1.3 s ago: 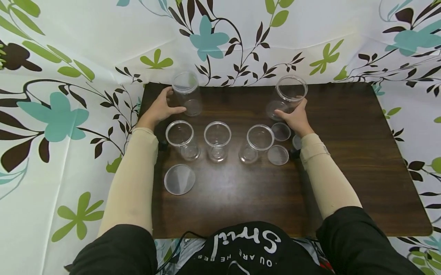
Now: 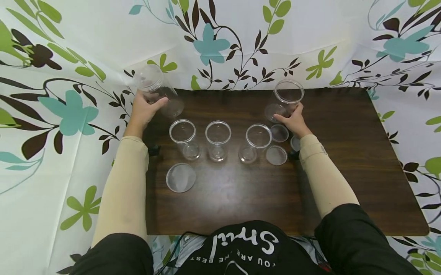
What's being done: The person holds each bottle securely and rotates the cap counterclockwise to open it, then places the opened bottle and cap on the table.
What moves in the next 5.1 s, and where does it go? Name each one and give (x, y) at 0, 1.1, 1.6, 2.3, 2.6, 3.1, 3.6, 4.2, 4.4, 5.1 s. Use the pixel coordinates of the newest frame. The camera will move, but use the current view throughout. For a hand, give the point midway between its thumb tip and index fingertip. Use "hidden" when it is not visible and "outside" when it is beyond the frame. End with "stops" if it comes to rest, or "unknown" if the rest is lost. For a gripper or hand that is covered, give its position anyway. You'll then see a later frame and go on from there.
wide clear plastic jar: (159, 92) (142, 170) (191, 186) (235, 188) (236, 185) (227, 180) (224, 178) (223, 179) (221, 179) (217, 179)
translucent round screw lid: (148, 78) (126, 156) (186, 170) (239, 176) (240, 172) (230, 165) (227, 164) (226, 166) (224, 166) (219, 166)
slim clear plastic jar: (254, 143) (254, 143) (254, 143) (254, 143) (254, 143) (254, 143) (254, 144) (256, 119) (256, 108) (255, 101)
left hand: (155, 90) (135, 168) (185, 182) (227, 181) (227, 178) (223, 174) (220, 174) (221, 174) (219, 175) (215, 176)
right hand: (285, 107) (308, 122) (297, 136) (237, 175) (238, 171) (263, 149) (257, 138) (258, 109) (258, 98) (258, 91)

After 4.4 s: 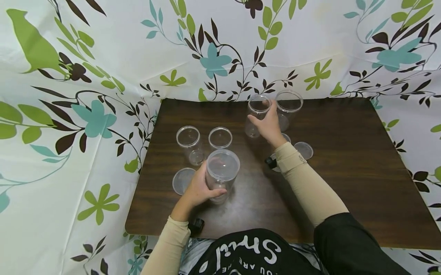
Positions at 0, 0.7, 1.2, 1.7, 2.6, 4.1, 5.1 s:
wide clear plastic jar: (222, 178) (219, 178) (218, 179) (217, 181) (216, 181) (213, 184) (210, 184)
translucent round screw lid: (223, 165) (220, 166) (219, 166) (218, 167) (216, 168) (214, 171) (211, 171)
slim clear plastic jar: (220, 141) (220, 141) (220, 141) (221, 141) (230, 110) stops
slim clear plastic jar: (192, 145) (192, 145) (192, 145) (192, 145) (192, 145) (192, 145) (200, 114)
left hand: (220, 175) (217, 176) (216, 176) (216, 177) (214, 179) (210, 179) (208, 181)
right hand: (257, 106) (258, 100) (255, 119) (223, 145) (228, 108) (200, 143) (199, 114)

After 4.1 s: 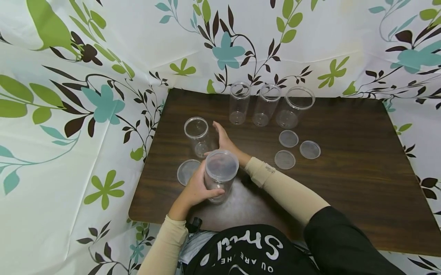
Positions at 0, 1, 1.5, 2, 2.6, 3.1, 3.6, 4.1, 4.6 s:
wide clear plastic jar: (220, 178) (217, 178) (215, 176) (216, 177) (229, 172) (237, 176) (237, 186) (237, 175) (238, 170)
translucent round screw lid: (222, 165) (218, 165) (217, 164) (218, 163) (233, 157) (241, 161) (242, 170) (242, 162) (242, 157)
slim clear plastic jar: (198, 137) (210, 107) (210, 102) stops
left hand: (218, 173) (216, 175) (214, 174) (215, 173) (227, 169) (235, 174) (236, 184) (234, 173) (233, 169)
right hand: (207, 137) (208, 107) (210, 102) (213, 111) (230, 155) (234, 160) (232, 172) (242, 160) (237, 156)

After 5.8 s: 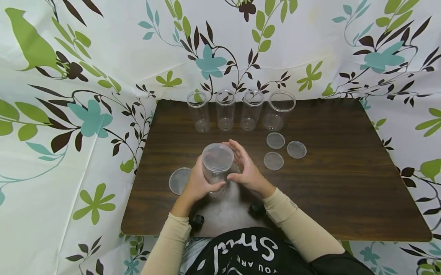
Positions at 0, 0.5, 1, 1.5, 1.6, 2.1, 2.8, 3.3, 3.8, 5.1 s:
wide clear plastic jar: (217, 170) (220, 169) (223, 182) (216, 170) (217, 170) (219, 174) (217, 172) (220, 169) (225, 169) (231, 154)
translucent round screw lid: (218, 157) (222, 155) (225, 168) (217, 156) (218, 155) (222, 160) (218, 158) (222, 155) (228, 155) (234, 139)
left hand: (216, 169) (217, 167) (222, 180) (214, 168) (214, 167) (218, 172) (216, 169) (216, 164) (224, 165) (233, 152)
right hand: (228, 157) (222, 155) (220, 167) (226, 155) (224, 156) (216, 161) (228, 156) (219, 154) (225, 150) (229, 138)

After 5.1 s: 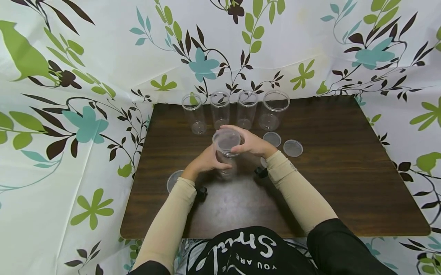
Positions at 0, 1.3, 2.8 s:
wide clear plastic jar: (226, 155) (222, 142) (219, 136)
translucent round screw lid: (228, 140) (269, 120) (293, 126)
left hand: (228, 153) (221, 141) (218, 138)
right hand: (223, 139) (273, 111) (294, 124)

